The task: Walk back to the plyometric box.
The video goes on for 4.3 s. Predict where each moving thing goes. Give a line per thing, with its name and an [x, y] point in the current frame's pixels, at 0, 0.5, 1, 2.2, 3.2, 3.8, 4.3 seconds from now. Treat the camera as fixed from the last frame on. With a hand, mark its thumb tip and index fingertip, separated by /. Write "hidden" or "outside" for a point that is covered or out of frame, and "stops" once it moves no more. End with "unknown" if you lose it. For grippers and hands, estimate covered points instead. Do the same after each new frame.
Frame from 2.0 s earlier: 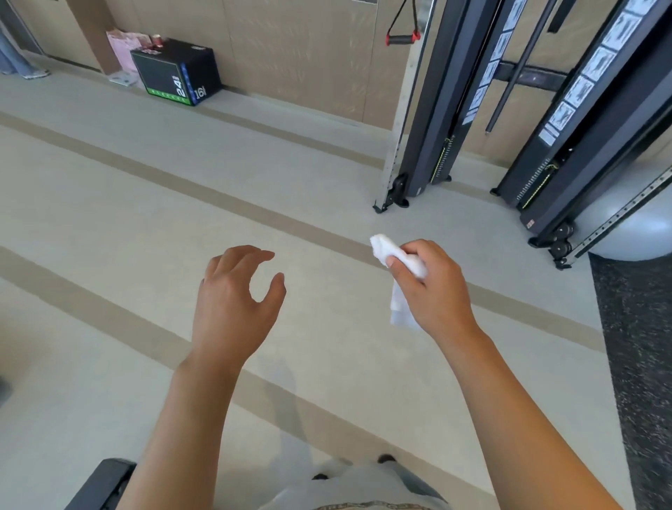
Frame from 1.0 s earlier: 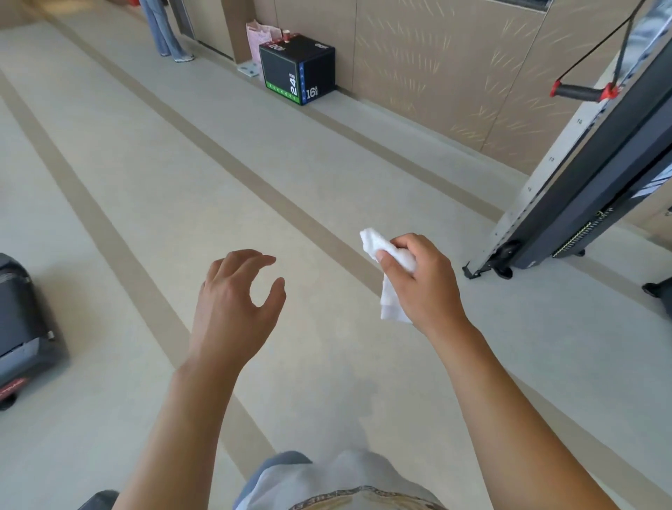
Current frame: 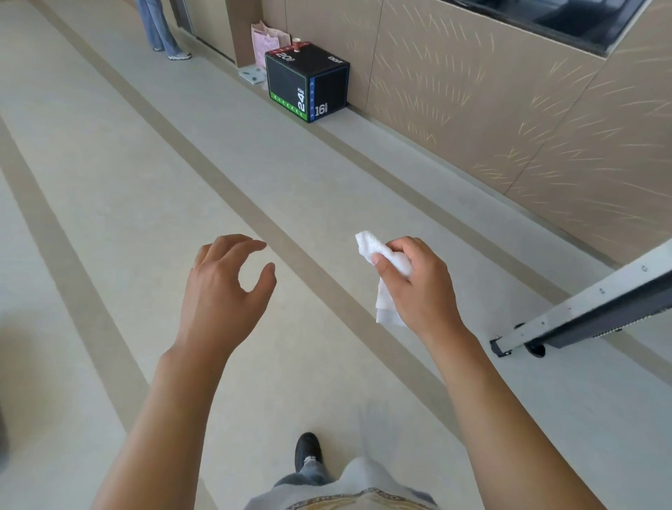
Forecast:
white towel: [385, 269] [373, 186] [396, 107] [360, 34] outside outside outside
left hand: [268, 267]/[263, 249] [285, 183]/[281, 171] [337, 102]/[331, 96] [318, 26]/[315, 24] outside outside outside
right hand: [379, 254]/[385, 262] [367, 173]/[372, 180] [392, 97]/[396, 104] [358, 28]/[361, 32] outside outside outside

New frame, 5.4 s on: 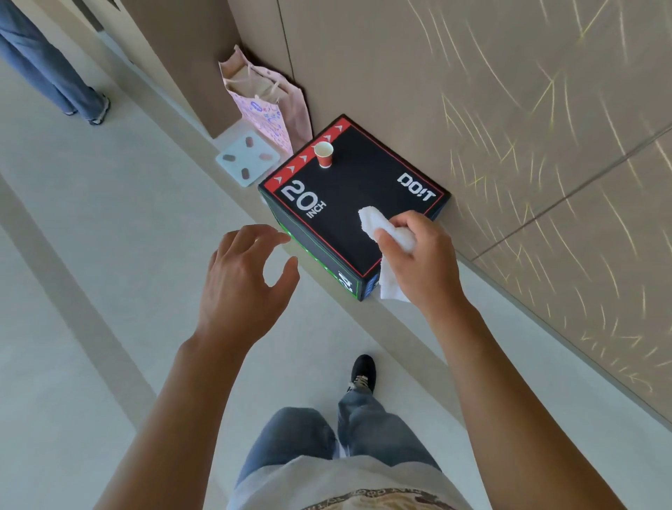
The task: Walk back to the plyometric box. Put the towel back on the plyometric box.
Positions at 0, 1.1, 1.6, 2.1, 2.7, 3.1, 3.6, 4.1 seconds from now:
white towel: [390, 246] [361, 233] [358, 231] [357, 230] [363, 241] [366, 241] [367, 245] [372, 229]
left hand: [290, 259]/[286, 241] [341, 222]/[342, 216] [351, 221]/[354, 214] [353, 225]/[359, 218] [358, 228]/[361, 223] [359, 227]/[361, 227] [361, 230]/[366, 230] [362, 220]/[366, 212]
right hand: [381, 232]/[390, 235] [360, 228]/[365, 229] [353, 229]/[359, 219] [351, 231]/[356, 221] [368, 238]/[369, 237] [372, 231]/[375, 233] [373, 245]/[373, 242] [388, 219]/[388, 213]

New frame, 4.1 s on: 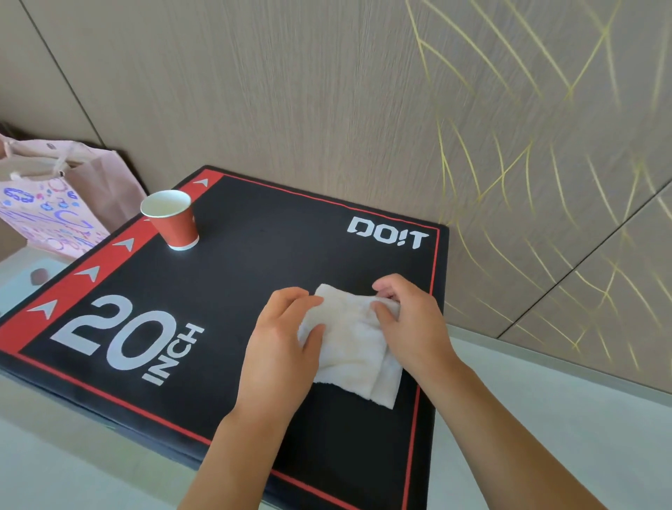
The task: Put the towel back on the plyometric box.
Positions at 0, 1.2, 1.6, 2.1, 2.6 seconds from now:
white towel: [352, 343] [352, 315] [353, 307] [362, 290] [369, 288]
left hand: [315, 329]/[320, 304] [322, 334]/[328, 304] [328, 357]/[334, 332] [332, 356]/[343, 327] [336, 342]/[345, 322]
right hand: [377, 302]/[372, 287] [350, 342]/[349, 296] [343, 336]/[338, 301] [352, 313]/[354, 290] [375, 326]/[364, 287]

